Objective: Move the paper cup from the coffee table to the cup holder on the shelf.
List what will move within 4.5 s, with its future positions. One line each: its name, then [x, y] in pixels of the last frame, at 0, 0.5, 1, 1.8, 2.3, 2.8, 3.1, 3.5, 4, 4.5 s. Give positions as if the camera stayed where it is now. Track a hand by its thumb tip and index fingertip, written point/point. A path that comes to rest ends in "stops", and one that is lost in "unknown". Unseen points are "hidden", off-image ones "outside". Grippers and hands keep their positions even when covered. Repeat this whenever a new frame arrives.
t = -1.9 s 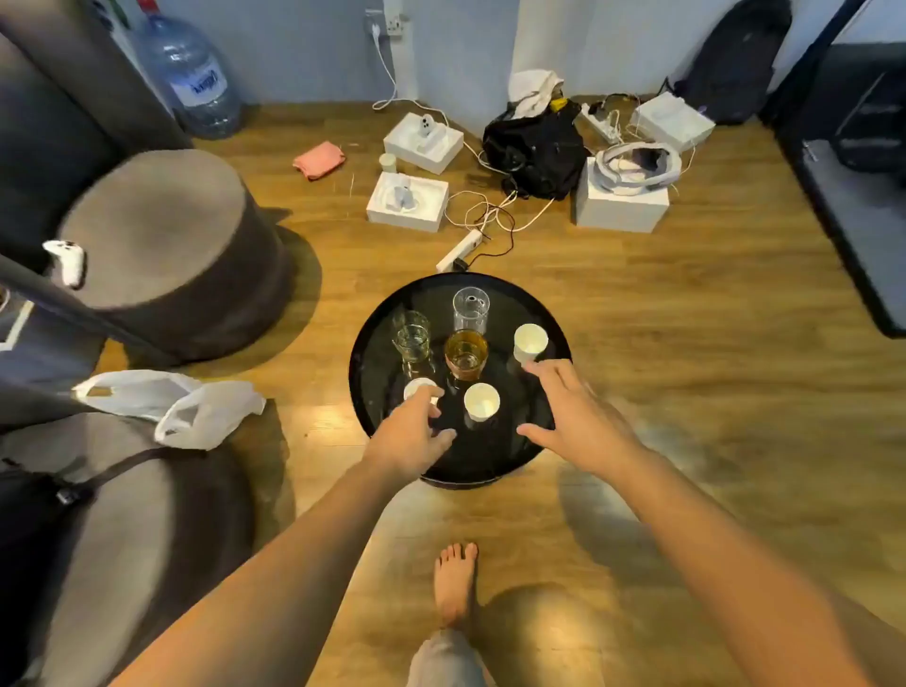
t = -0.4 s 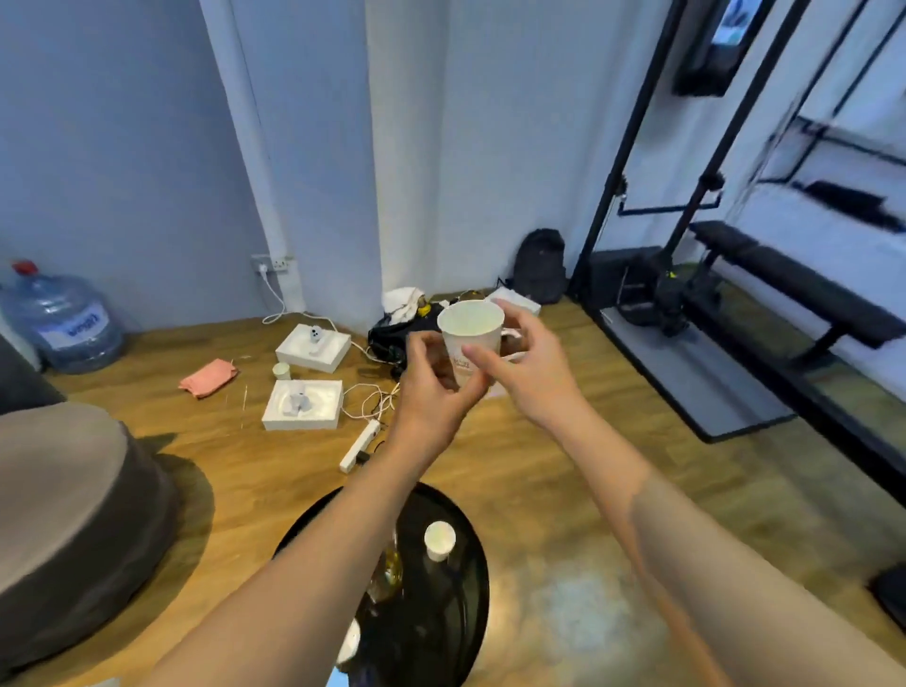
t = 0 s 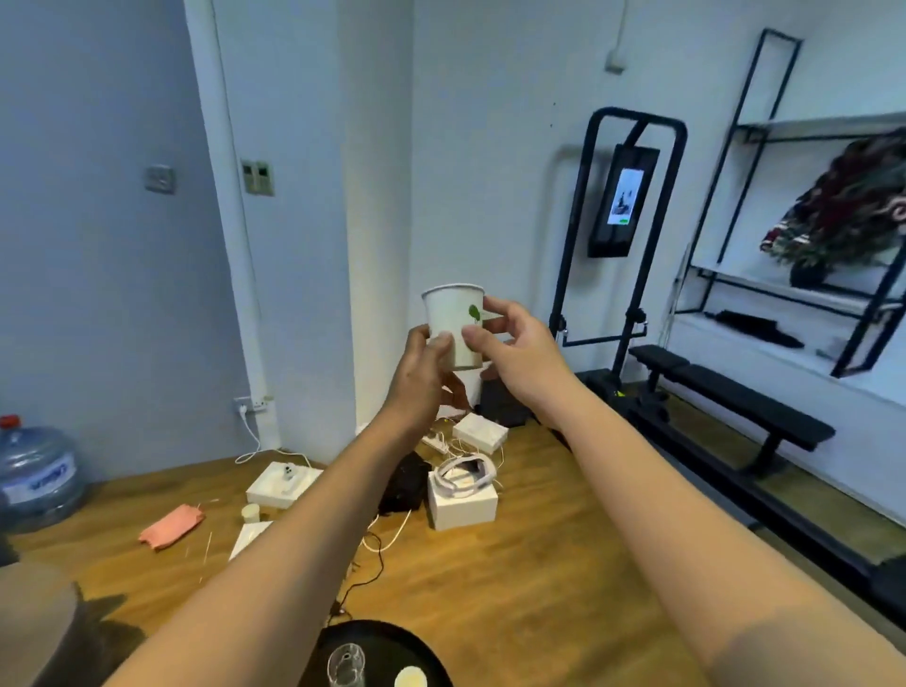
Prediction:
white paper cup with green leaf print: [456, 323] [529, 311] [821, 368] outside outside outside outside outside outside outside
left hand: [440, 334]/[448, 338] [529, 335]/[528, 316] [839, 397]/[821, 369] outside outside outside outside outside outside outside
right hand: [465, 324]/[479, 298] [537, 304]/[546, 292] [841, 359]/[834, 352] outside outside outside outside outside outside outside

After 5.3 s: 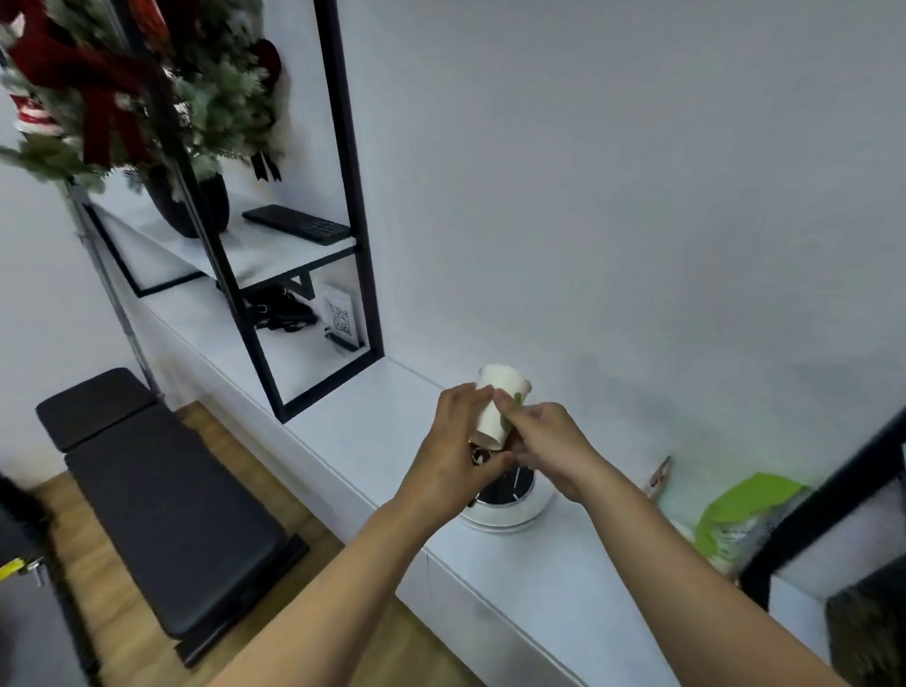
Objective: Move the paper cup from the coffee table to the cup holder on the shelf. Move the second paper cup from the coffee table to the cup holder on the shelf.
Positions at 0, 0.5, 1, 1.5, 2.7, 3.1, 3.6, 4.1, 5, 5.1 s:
white paper cup with green leaf print: [500, 404] [472, 428] [484, 449] [479, 448] hidden hidden hidden hidden hidden hidden
left hand: [506, 454]/[496, 390] [483, 438]/[478, 413] [487, 462]/[486, 444] [484, 455]/[475, 425] [171, 248]/outside unknown
right hand: [495, 393]/[491, 428] [484, 428]/[483, 428] [490, 449]/[486, 438] [484, 433]/[487, 437] [185, 250]/[177, 137] unknown

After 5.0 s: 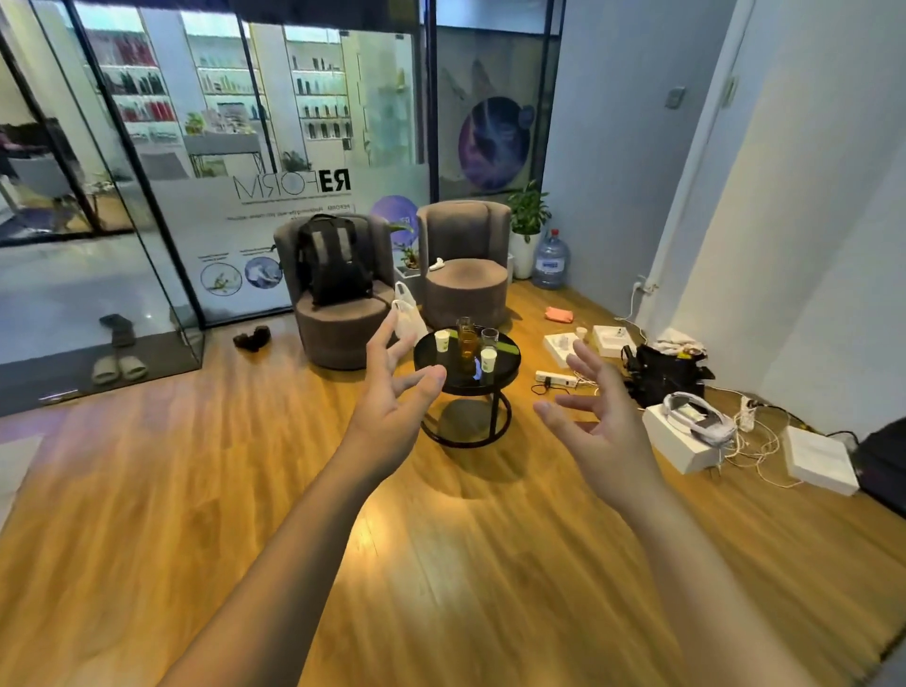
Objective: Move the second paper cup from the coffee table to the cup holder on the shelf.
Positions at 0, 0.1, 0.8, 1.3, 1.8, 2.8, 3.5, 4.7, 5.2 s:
white paper cup with green leaf print: [488, 360] [488, 360] [488, 360] [488, 360] [488, 360] [536, 190] [564, 124] [769, 303] hidden
left hand: [441, 365]/[392, 311] [446, 337]/[413, 291] [479, 310]/[465, 286] [483, 328]/[474, 315] [486, 367]/[479, 352] [532, 202]/[530, 190] [559, 134]/[571, 122] [688, 341]/[852, 292] unknown
right hand: [538, 396]/[580, 334] [516, 352]/[549, 306] [500, 292]/[512, 282] [511, 314]/[509, 314] [484, 360]/[501, 351] [533, 186]/[546, 183] [559, 115]/[580, 111] [721, 278]/[851, 286] unknown

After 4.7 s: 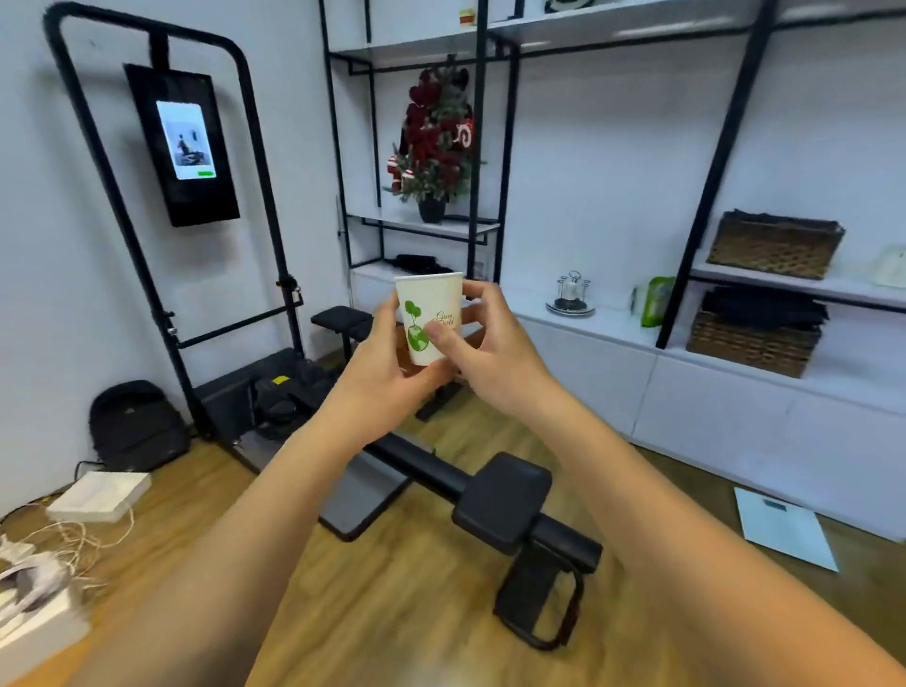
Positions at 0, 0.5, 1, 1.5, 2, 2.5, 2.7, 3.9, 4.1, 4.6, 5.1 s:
white paper cup with green leaf print: [429, 316] [640, 321] [683, 291] [681, 269] [649, 262] [608, 252] [602, 256] [585, 295] stops
left hand: [460, 352]/[422, 292] [672, 342]/[636, 304] [704, 300]/[689, 276] [702, 272]/[693, 256] [665, 261]/[648, 251] [614, 252]/[606, 239] [606, 257]/[600, 245] [589, 283]/[584, 282] [589, 285]/[585, 284] [576, 273]/[571, 272] [542, 281]/[532, 283]
right hand: [428, 318]/[449, 285] [643, 328]/[662, 298] [686, 291]/[700, 276] [688, 266]/[695, 255] [660, 253]/[661, 254] [613, 246]/[622, 245] [607, 249]/[616, 248] [591, 284]/[589, 286] [591, 284]/[589, 286] [579, 271]/[576, 271] [548, 281]/[542, 281]

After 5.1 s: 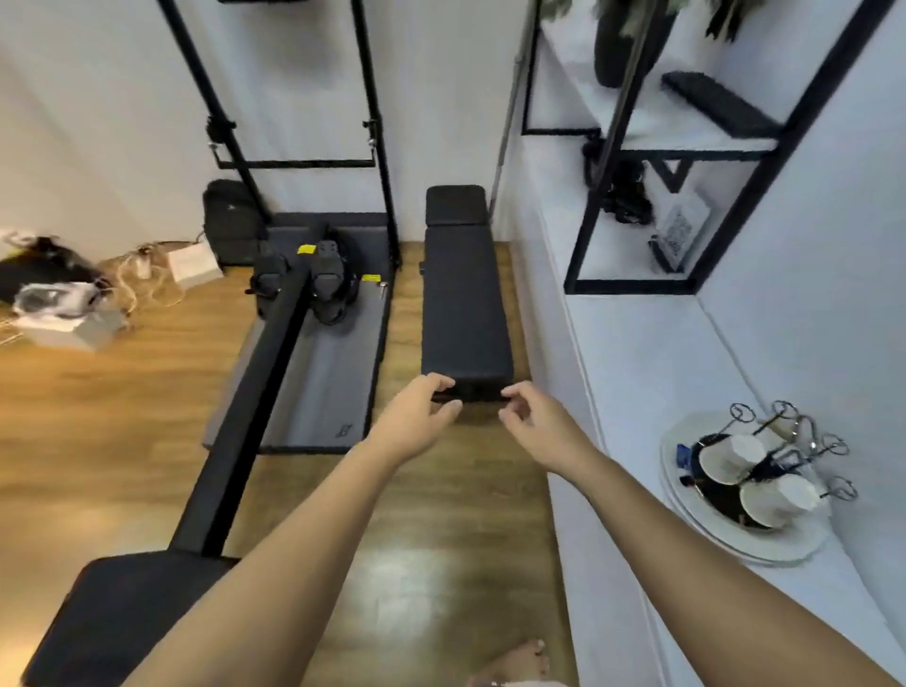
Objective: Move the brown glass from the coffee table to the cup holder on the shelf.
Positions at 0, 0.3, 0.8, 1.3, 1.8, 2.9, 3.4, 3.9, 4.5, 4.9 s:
left hand: [459, 399]/[451, 379] [180, 590]/[177, 555] outside outside outside outside outside outside outside outside
right hand: [500, 409]/[499, 393] [228, 575]/[235, 541] outside outside outside outside outside outside outside outside

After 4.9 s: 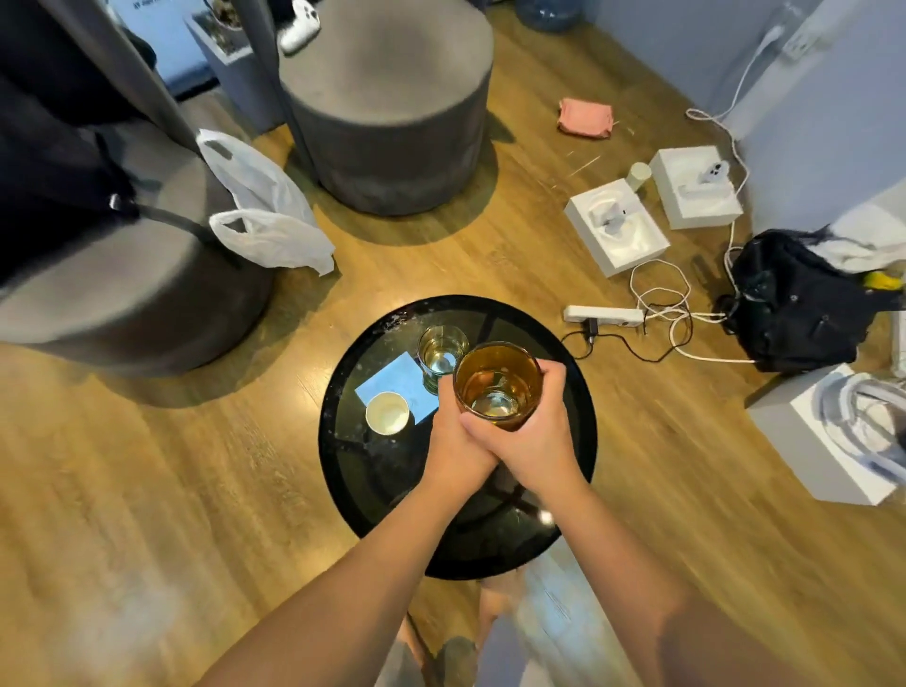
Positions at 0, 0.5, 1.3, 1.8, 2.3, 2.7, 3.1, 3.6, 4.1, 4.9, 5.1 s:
brown glass: [497, 387] outside hidden hidden hidden hidden hidden hidden hidden hidden hidden
left hand: [525, 407]/[486, 373] [903, 104]/outside unknown
right hand: [457, 421]/[522, 358] outside unknown

